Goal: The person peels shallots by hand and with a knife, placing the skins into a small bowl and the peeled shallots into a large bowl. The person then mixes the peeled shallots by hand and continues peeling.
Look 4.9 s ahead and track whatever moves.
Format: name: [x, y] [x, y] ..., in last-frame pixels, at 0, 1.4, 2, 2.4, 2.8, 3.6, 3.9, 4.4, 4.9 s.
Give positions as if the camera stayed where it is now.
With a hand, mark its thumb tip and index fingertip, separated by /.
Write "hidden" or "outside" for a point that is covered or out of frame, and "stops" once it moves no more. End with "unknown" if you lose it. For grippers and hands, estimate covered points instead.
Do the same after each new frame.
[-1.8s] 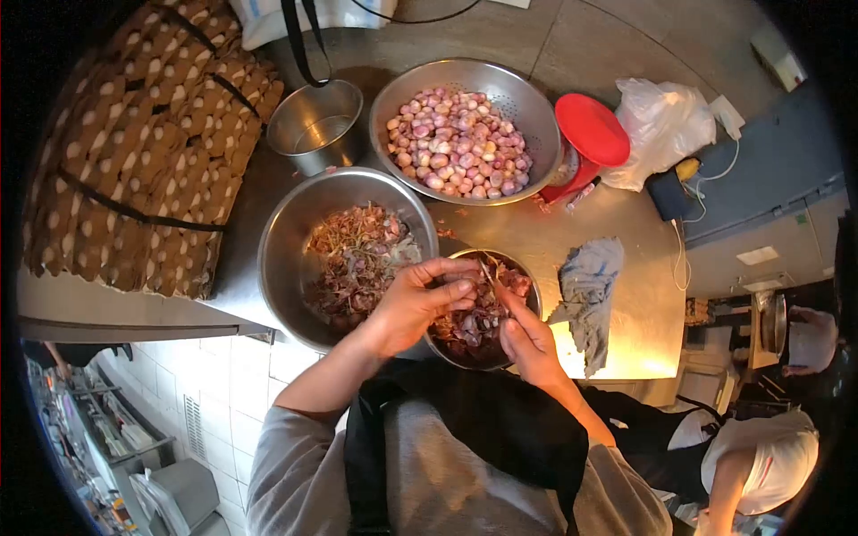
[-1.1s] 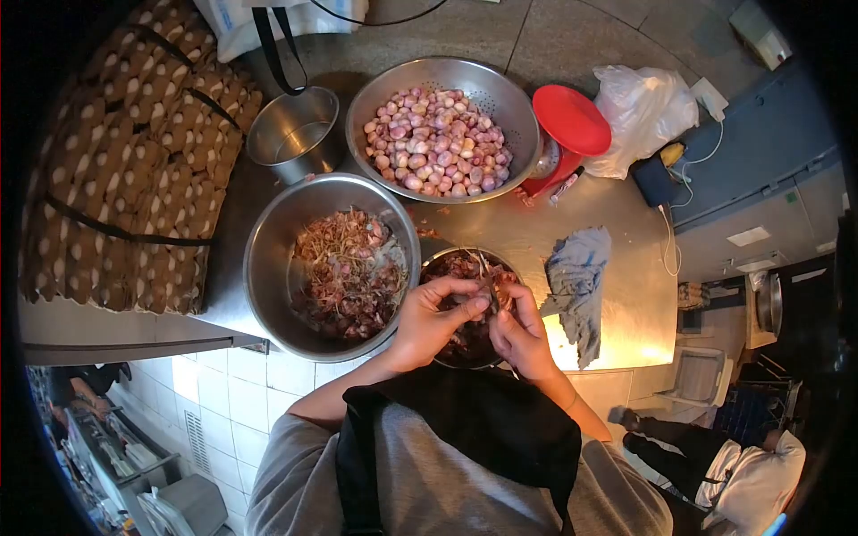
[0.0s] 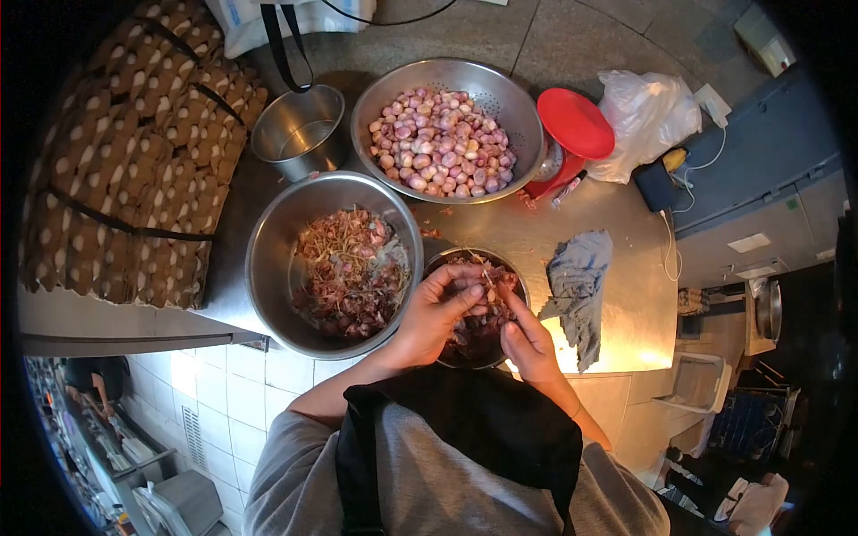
small paring knife: [497, 295] [505, 277] [497, 295] [499, 291] [499, 285] [506, 287] [506, 287] [502, 291] [500, 293]
left hand: [476, 290]/[478, 274] [484, 300]/[478, 274] [472, 289]/[468, 278] [473, 290]/[475, 276] [472, 287]/[477, 273] [464, 281]/[477, 271] [463, 278]/[475, 266] [474, 293]/[484, 276] [473, 300]/[483, 284]
right hand: [506, 328]/[502, 291] [518, 302]/[510, 292] [508, 326]/[498, 289] [509, 319]/[498, 289] [509, 312]/[500, 284] [516, 316]/[507, 287] stops

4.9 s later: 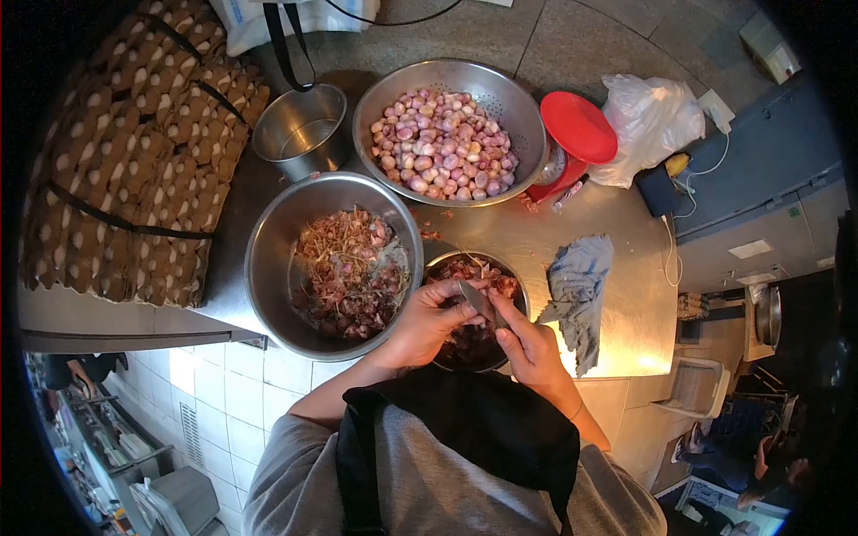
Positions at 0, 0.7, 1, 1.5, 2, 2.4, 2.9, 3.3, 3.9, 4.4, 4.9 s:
small paring knife: [499, 298] [497, 300] [513, 292] [486, 304] [510, 296] [511, 297] [501, 306] [518, 294] [482, 304] [507, 291] [500, 299]

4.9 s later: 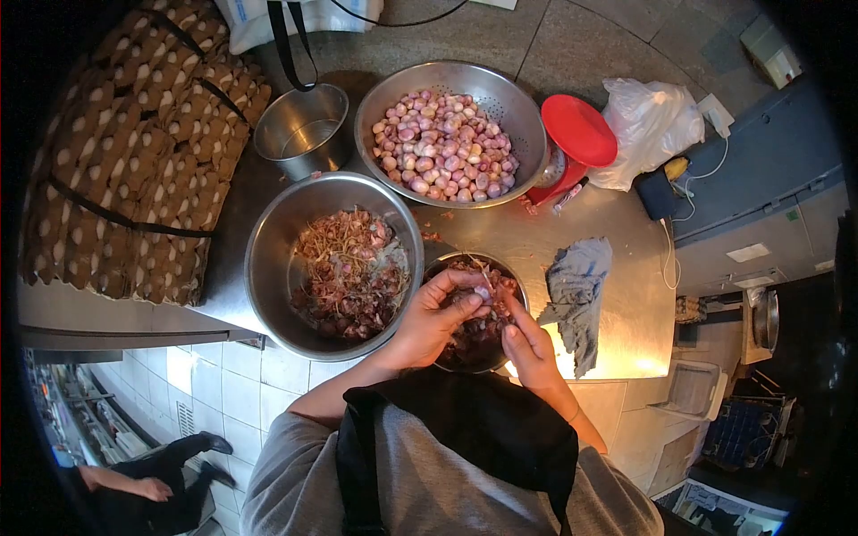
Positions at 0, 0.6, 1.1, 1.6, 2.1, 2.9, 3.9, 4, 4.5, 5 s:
small paring knife: [500, 300] [500, 303] [501, 296] [495, 301] [495, 301] [498, 297] [508, 289] [508, 292] [502, 283] [499, 280]
small purple shallot: [481, 293] [483, 297] [487, 299] [487, 302] [487, 301] [484, 294] [476, 281] [468, 257] hidden hidden
left hand: [476, 297]/[480, 283] [480, 304]/[482, 286] [481, 304]/[484, 283] [480, 306]/[483, 282] [478, 305]/[483, 282] [477, 299]/[486, 283] [466, 284]/[476, 268] [460, 257]/[469, 246] [379, 187]/[384, 176] [348, 268]/[347, 263]

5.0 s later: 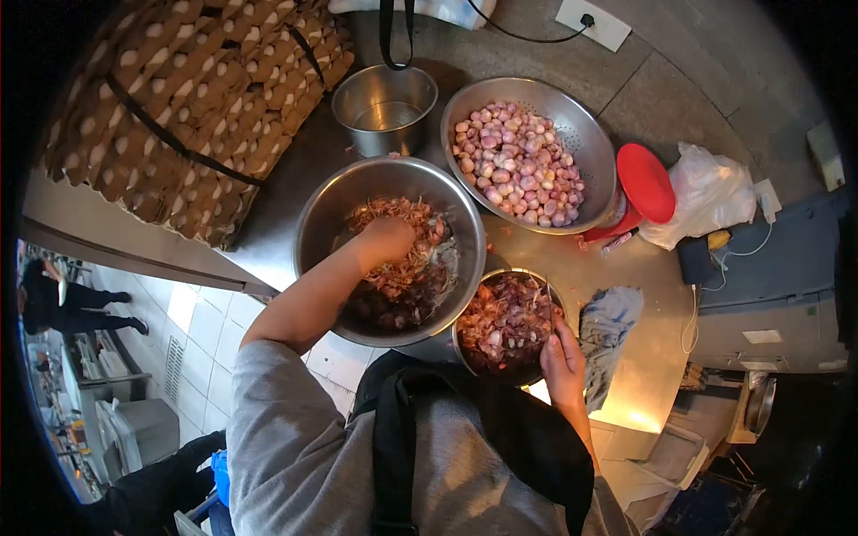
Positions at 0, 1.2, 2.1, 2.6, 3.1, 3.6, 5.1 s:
small paring knife: [550, 307] [541, 323] [567, 306] [553, 314] [556, 317] [556, 314] [553, 323]
left hand: [399, 256]/[400, 250] [524, 301]/[525, 302] [535, 305]/[547, 294] [541, 312]/[544, 304] [544, 320]/[540, 310] [541, 318]/[538, 310] [533, 315]/[540, 301]
right hand: [552, 338]/[551, 314] [542, 350]/[547, 315] [570, 337]/[569, 304] [556, 346]/[554, 313] [558, 344]/[558, 314] [561, 345]/[555, 314] [556, 351]/[555, 316]

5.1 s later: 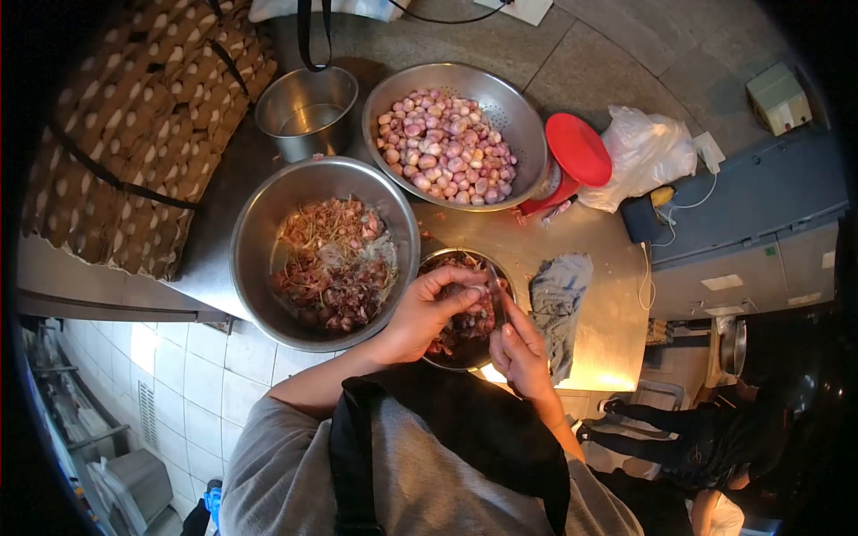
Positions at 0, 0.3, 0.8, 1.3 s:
small purple shallot: [481, 288] [481, 286] [472, 268] [388, 137]
left hand: [474, 294]/[480, 279] [476, 291]/[480, 274] [471, 277]/[470, 263] [393, 143]/[392, 128]
right hand: [505, 326]/[498, 291] [509, 321]/[495, 293] [514, 316]/[516, 285] [494, 324]/[490, 296]

